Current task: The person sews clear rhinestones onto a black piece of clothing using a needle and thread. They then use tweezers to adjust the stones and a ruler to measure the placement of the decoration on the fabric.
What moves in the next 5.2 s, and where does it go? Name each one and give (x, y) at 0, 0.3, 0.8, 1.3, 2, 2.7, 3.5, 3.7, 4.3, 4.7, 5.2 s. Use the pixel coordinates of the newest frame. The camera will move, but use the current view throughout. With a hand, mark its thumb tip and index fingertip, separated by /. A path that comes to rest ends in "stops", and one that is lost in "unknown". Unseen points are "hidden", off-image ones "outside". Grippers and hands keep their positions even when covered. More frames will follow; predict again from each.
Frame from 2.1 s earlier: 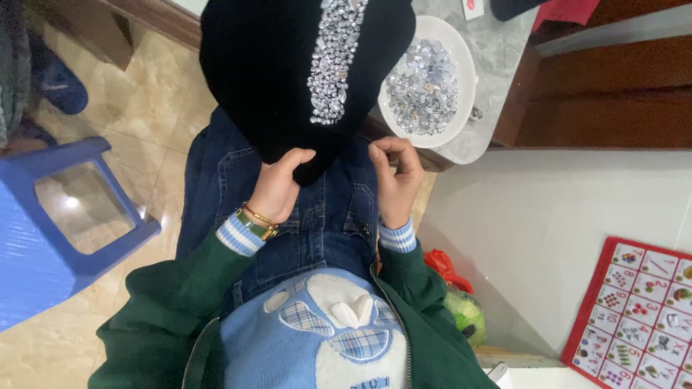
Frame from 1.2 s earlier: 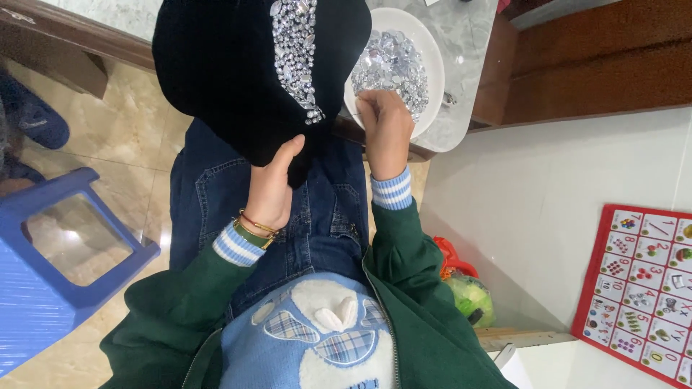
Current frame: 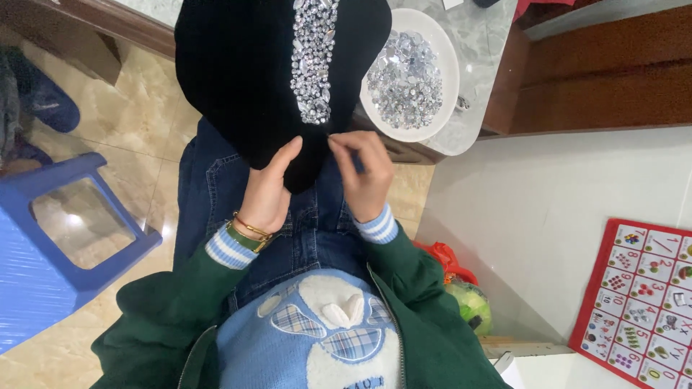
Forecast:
sewing needle with thread: (325, 135) (303, 130) (294, 128) (303, 135) (303, 136) (304, 136) (301, 136) (301, 138) hidden hidden hidden
left hand: (298, 145)/(293, 133) (296, 154)/(289, 136) (290, 135)/(280, 112) (288, 135)/(277, 114) (292, 133)/(282, 114) (295, 138)/(288, 121) (289, 135)/(281, 115) (287, 132)/(278, 112) (278, 127)/(264, 110) (278, 127)/(265, 112) (286, 131)/(265, 116)
right hand: (334, 136)/(331, 137) (313, 135)/(312, 131) (305, 137)/(298, 130) (315, 139)/(312, 133) (314, 137)/(310, 133) (312, 137)/(309, 133) (310, 133)/(304, 131) (321, 132)/(314, 135) (334, 151)/(330, 153) (336, 166)/(334, 168) (343, 164)/(341, 166)

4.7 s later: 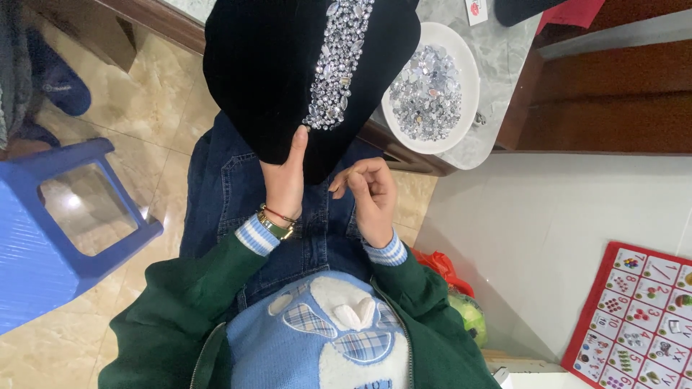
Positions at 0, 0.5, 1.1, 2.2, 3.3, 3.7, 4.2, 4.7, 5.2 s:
sewing needle with thread: hidden hidden (375, 126) (317, 119) (318, 120) (333, 118) (340, 116) (359, 105) (378, 99)
left hand: (299, 128)/(286, 113) (306, 133)/(285, 116) (304, 134)/(283, 118) (304, 132)/(294, 118) (307, 141)/(290, 119) (309, 150)/(298, 128) (277, 143)/(294, 126) (292, 140)/(309, 128) (309, 145)/(306, 122)
right hand: (354, 172)/(352, 174) (362, 171)/(359, 173) (384, 129)/(385, 124) (322, 109)/(330, 118) (323, 115)/(329, 120) (336, 115)/(340, 118) (348, 109)/(347, 112) (366, 105)/(365, 107) (384, 95)/(381, 97)

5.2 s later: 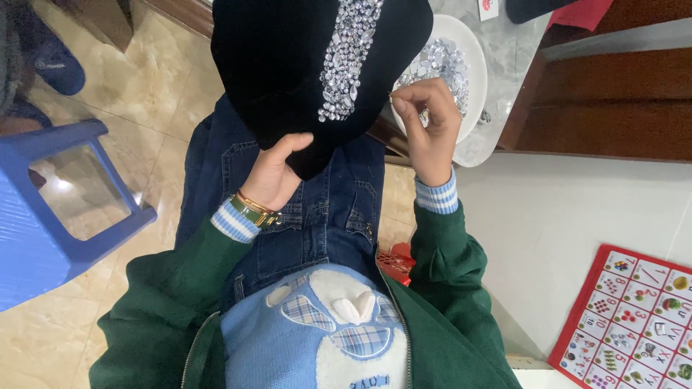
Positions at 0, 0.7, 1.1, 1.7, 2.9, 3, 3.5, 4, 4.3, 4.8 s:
sewing needle with thread: (389, 96) (376, 97) (326, 117) (322, 115) (322, 115) (322, 115) (322, 116) hidden hidden hidden
left hand: (315, 139)/(313, 116) (312, 128)/(293, 106) (311, 129)/(292, 107) (310, 131)/(288, 108) (320, 137)/(294, 104) (319, 139)/(290, 104) (319, 139)/(289, 101) (317, 135)/(302, 107) (317, 140)/(301, 112) (316, 144)/(303, 116)
right hand: (395, 92)/(393, 94) (386, 93)/(382, 96) (340, 107)/(336, 118) (333, 107)/(332, 117) (331, 112)/(325, 111) (331, 112)/(326, 111) (330, 114)/(324, 113) (329, 131)/(318, 128) (333, 130)/(326, 132) (332, 157)/(329, 163)

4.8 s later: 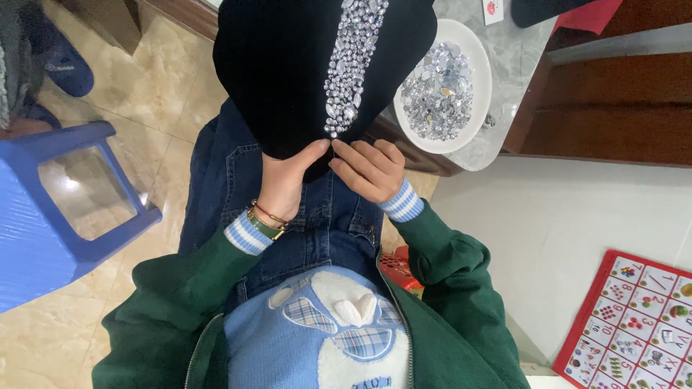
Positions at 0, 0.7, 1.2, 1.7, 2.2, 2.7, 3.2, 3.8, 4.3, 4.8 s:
sewing needle with thread: hidden hidden hidden (343, 161) (329, 146) (350, 178) (360, 163) (373, 171) (334, 132) (333, 133)
left hand: (321, 145)/(308, 117) (328, 139)/(307, 109) (328, 139)/(301, 109) (324, 130)/(301, 107) (323, 132)/(303, 110) (330, 133)/(307, 110) (328, 129)/(307, 109) (331, 135)/(314, 118) (323, 133)/(314, 127) (326, 128)/(318, 129)
right hand: (336, 158)/(333, 164) (362, 171)/(358, 178) (380, 190)/(377, 191) (354, 163)/(352, 158) (335, 149)/(332, 143) (356, 178)/(353, 178) (365, 165)/(365, 160) (377, 172)/(378, 167) (342, 139)/(341, 134) (340, 139)/(337, 133)

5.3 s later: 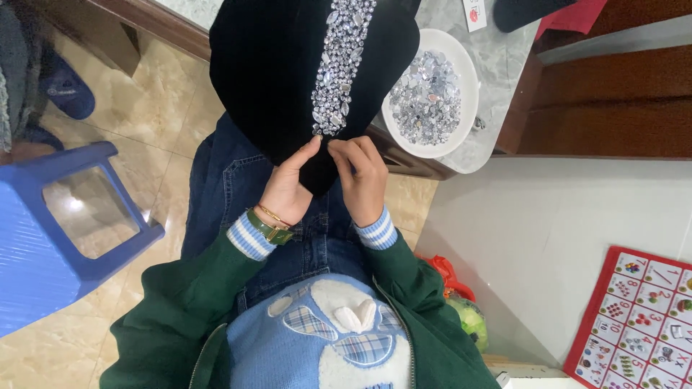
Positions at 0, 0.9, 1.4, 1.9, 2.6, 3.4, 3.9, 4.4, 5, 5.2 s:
left hand: (316, 141)/(311, 144) (316, 140)/(314, 138) (319, 137)/(305, 121) (309, 138)/(296, 120) (307, 138)/(285, 117) (310, 148)/(293, 128) (313, 146)/(298, 128) (315, 145)/(299, 127) (332, 194)/(304, 140) (317, 149)/(289, 117)
right hand: (334, 145)/(330, 144) (332, 145)/(323, 131) (327, 145)/(322, 132) (323, 139)/(317, 134) (376, 155)/(374, 156) (334, 136)/(332, 138) (329, 136)/(329, 138) (318, 140)/(318, 134) (342, 167)/(342, 148) (361, 160)/(359, 138)

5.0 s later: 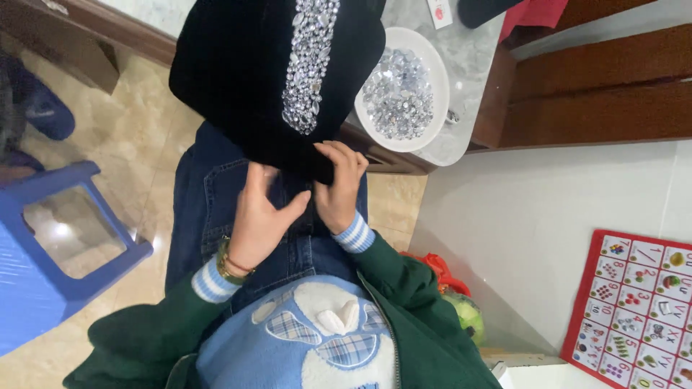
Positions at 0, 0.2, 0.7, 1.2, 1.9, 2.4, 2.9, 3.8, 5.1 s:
black velvet garment with rhinestone strip: (279, 78) (287, 75) (294, 32) (297, 25) (296, 43) (304, 42) (320, 34) (288, 29) (289, 33)
sewing needle with thread: hidden hidden (328, 116) (305, 92) (354, 91) (473, 9) (430, 33) (370, 69) (337, 92)
left hand: (311, 193)/(279, 142) (294, 150)/(261, 119) (292, 75)/(258, 52) (271, 52)/(276, 58) (304, 95)/(286, 77) (326, 66)/(349, 74) (285, 34)/outside (328, 71)/(299, 65) (333, 87)/(302, 71)
right hand: (322, 168)/(318, 148) (338, 159)/(333, 136) (327, 30)/outside (310, 85)/(305, 62) (363, 82)/(355, 91) (484, 23)/(469, 24) outside (378, 66)/(379, 55) (356, 95)/(348, 88)

